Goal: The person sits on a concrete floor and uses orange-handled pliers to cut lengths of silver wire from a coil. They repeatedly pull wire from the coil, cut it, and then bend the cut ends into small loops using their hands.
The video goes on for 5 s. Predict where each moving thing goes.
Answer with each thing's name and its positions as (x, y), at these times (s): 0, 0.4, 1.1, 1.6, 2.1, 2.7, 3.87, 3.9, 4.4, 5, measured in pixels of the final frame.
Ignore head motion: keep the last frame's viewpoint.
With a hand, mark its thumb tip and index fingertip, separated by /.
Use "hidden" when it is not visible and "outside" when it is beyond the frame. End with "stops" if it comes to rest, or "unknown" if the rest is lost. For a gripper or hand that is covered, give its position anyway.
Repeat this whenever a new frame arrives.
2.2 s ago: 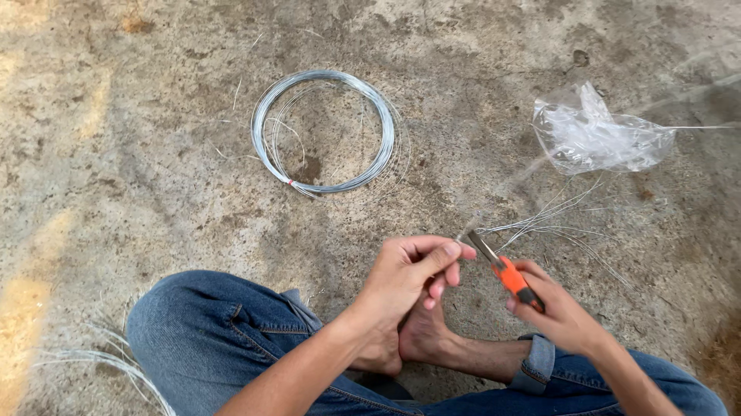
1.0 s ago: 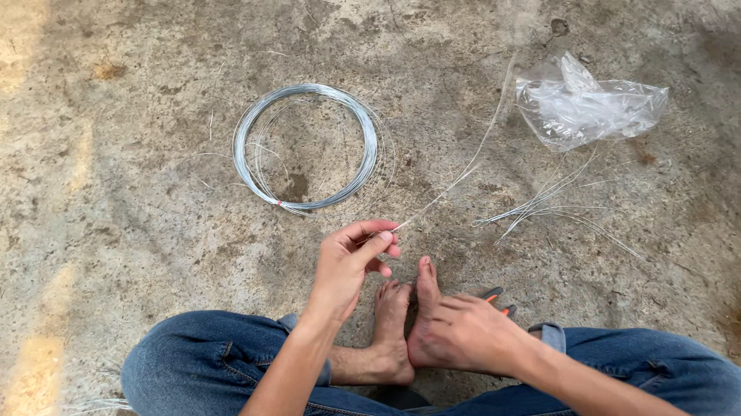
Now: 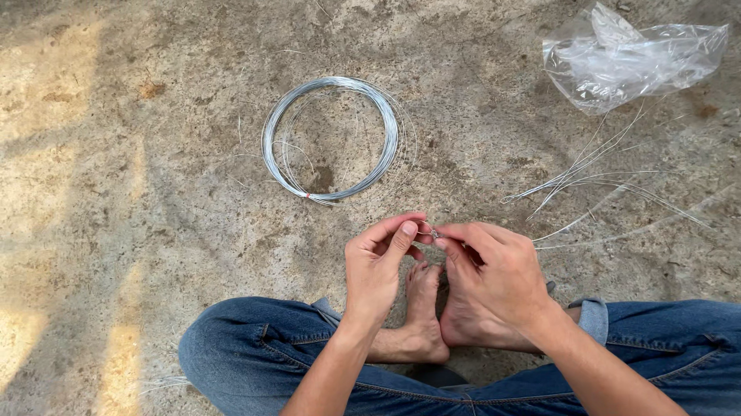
bent wire piece with looped end: (535, 243) (533, 254) (538, 268) (530, 267) (523, 277) (504, 281) (545, 278) (547, 269) (606, 179) hidden
bundle of looped wire pieces: (570, 178) (570, 178) (570, 178) (570, 178) (570, 178) (570, 178) (570, 178) (570, 178) (570, 178) (584, 183)
left hand: (414, 227)/(425, 217) (422, 229)/(431, 227) (419, 229)/(428, 228) (415, 228)/(425, 221) (413, 229)/(418, 217) (378, 234)/(382, 227) (412, 297)/(415, 283) (415, 297)/(416, 278) (440, 301)/(438, 283) (471, 320)/(473, 299)
right hand: (442, 245)/(442, 230) (445, 248)/(438, 240) (438, 246)/(432, 243) (433, 242)/(430, 234) (428, 244)/(423, 236) (408, 259)/(403, 253) (466, 315)/(448, 284) (470, 314)/(457, 285) (576, 205)/(554, 203) (560, 215)/(544, 209)

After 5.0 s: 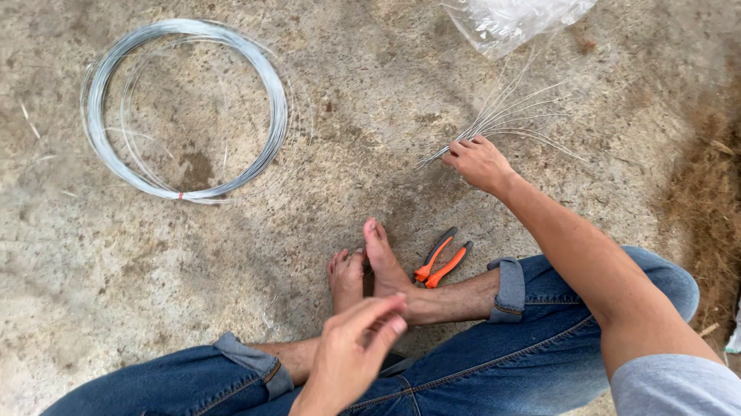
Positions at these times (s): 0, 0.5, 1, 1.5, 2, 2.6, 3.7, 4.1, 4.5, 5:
bundle of looped wire pieces: (480, 129) (491, 147) (465, 148) stops
left hand: (404, 323)/(402, 298) (399, 297)/(394, 274) (269, 267)/(262, 266) (91, 91)/(44, 47) (53, 89)/(57, 102) outside outside outside outside outside
right hand: (463, 164)/(448, 160) (460, 174)/(455, 161) (331, 273)/(336, 266) (327, 263)/(336, 259) (320, 263)/(332, 263) (327, 260)/(338, 258) (331, 256)/(339, 253) (313, 256)/(315, 251) (228, 247)/(228, 244) (254, 242)/(256, 241)

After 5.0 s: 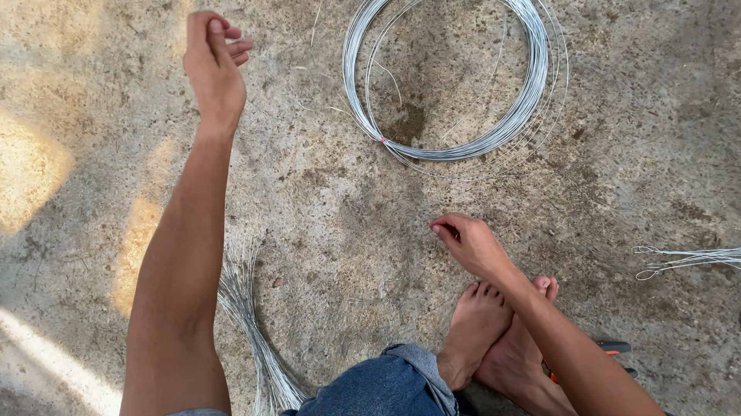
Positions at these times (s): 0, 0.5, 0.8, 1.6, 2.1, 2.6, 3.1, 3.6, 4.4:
long strand of silver wire: hidden hidden hidden (474, 183) (463, 190) (444, 193) (507, 205) (546, 208) (439, 195)
left hand: (212, 22)/(228, 24) (213, 6)/(231, 6) (231, 14)/(245, 25) (236, 38)/(246, 47) (226, 33)/(242, 40) (216, 28)/(228, 35) (214, 32)/(230, 37) (215, 31)/(231, 36) (257, 55)/(244, 41)
right hand: (434, 230)/(433, 226) (433, 233)/(432, 230) (440, 223)/(438, 220) (482, 199)/(476, 181) (482, 196)/(480, 193) (461, 200)/(462, 199) (530, 210)/(530, 209) (569, 215)/(571, 212) (436, 226)/(447, 215)

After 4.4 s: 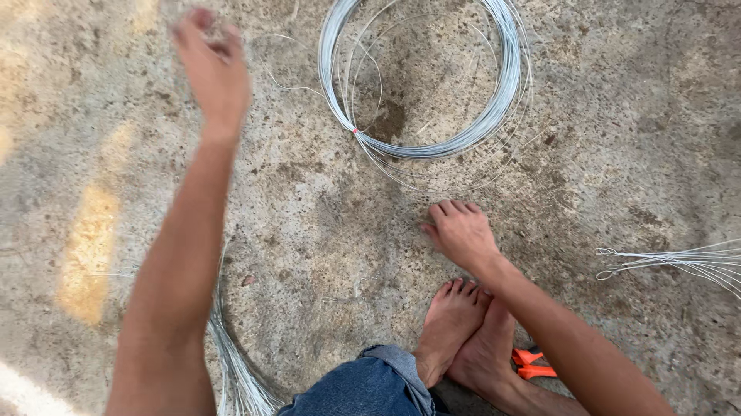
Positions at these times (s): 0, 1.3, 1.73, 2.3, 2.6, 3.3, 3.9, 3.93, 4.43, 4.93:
coil of silver wire: (420, 65) (426, 82) (422, 92) (426, 96) (423, 96) stops
left hand: (239, 36)/(224, 19) (365, 154)/(377, 149) (374, 174)/(387, 170) (379, 179)/(393, 177) (377, 177)/(389, 176) (387, 184)/(396, 182) (392, 186)/(400, 182) (392, 186)/(399, 181) (391, 188)/(399, 187) (391, 190)/(400, 187)
right hand: (425, 226)/(436, 214) (454, 216)/(453, 207) (421, 196)/(420, 188) (425, 201)/(424, 193) (433, 203)/(432, 196) (415, 154)/(429, 122) (402, 190)/(401, 178) (401, 191)/(400, 179) (459, 115)/(445, 110) outside

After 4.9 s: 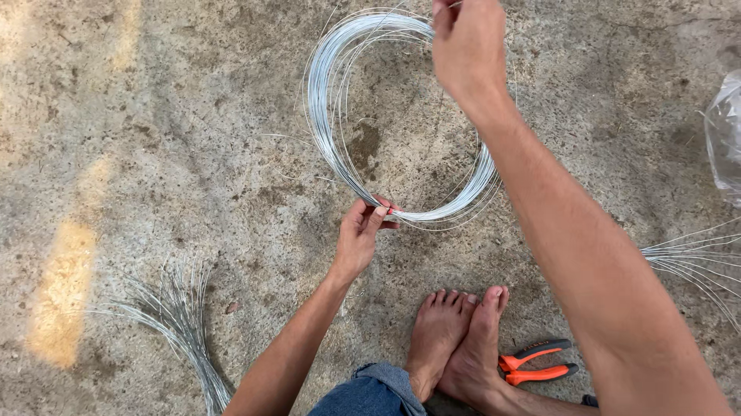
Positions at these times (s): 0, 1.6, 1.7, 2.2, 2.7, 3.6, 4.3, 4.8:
coil of silver wire: (405, 116) (407, 112) (408, 112) (410, 126) (421, 129) (426, 148) stops
left hand: (381, 208)/(389, 204) (389, 206)/(396, 200) (392, 206)/(400, 201) (399, 205)/(406, 195) (391, 212)/(401, 208) (343, 168)/(339, 167) (278, 159)/(283, 163) (284, 161)/(288, 165)
right hand: (443, 10)/(435, 11) (354, 56)/(371, 44) (339, 78)/(339, 49) (496, 298)/(454, 304) (501, 298)/(457, 304) (367, 141)/(371, 133) (494, 224)/(492, 215) (436, 213)/(433, 208)

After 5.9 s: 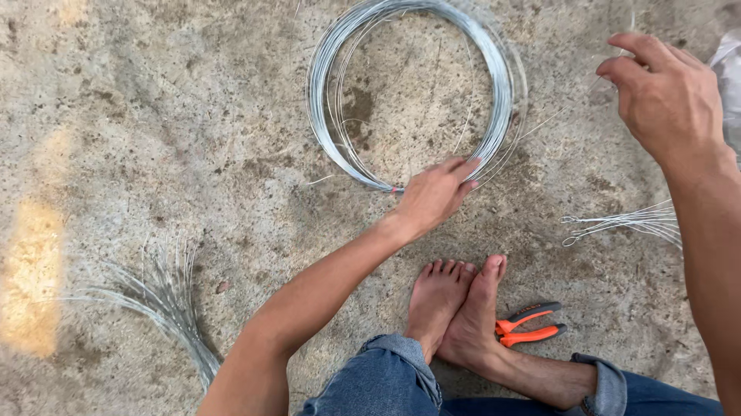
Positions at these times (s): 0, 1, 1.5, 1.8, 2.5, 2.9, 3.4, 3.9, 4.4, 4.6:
coil of silver wire: (411, 95) (408, 91) (409, 92) (409, 92) (411, 86) (408, 79) (446, 120) stops
long strand of silver wire: (619, 55) (619, 38) (618, 53) (575, 54) (679, 101) (730, 162) (664, 174) (543, 233) (526, 286) (566, 353)
left hand: (476, 182)/(477, 166) (489, 177)/(491, 173) (561, 157)/(567, 143) (515, 166)/(527, 143) (410, 186)/(416, 180) (419, 188)/(418, 183) (354, 192)/(348, 172) (437, 338)/(462, 283) (459, 349)/(471, 303) (469, 342)/(483, 307)
right hand: (621, 71)/(612, 79) (624, 65)/(609, 52) (467, 184)/(485, 154) (467, 191)/(469, 171) (537, 153)/(529, 148) outside (660, 183)/(645, 164) (493, 203)/(481, 190) (503, 252)/(503, 257) (472, 340)/(471, 309)

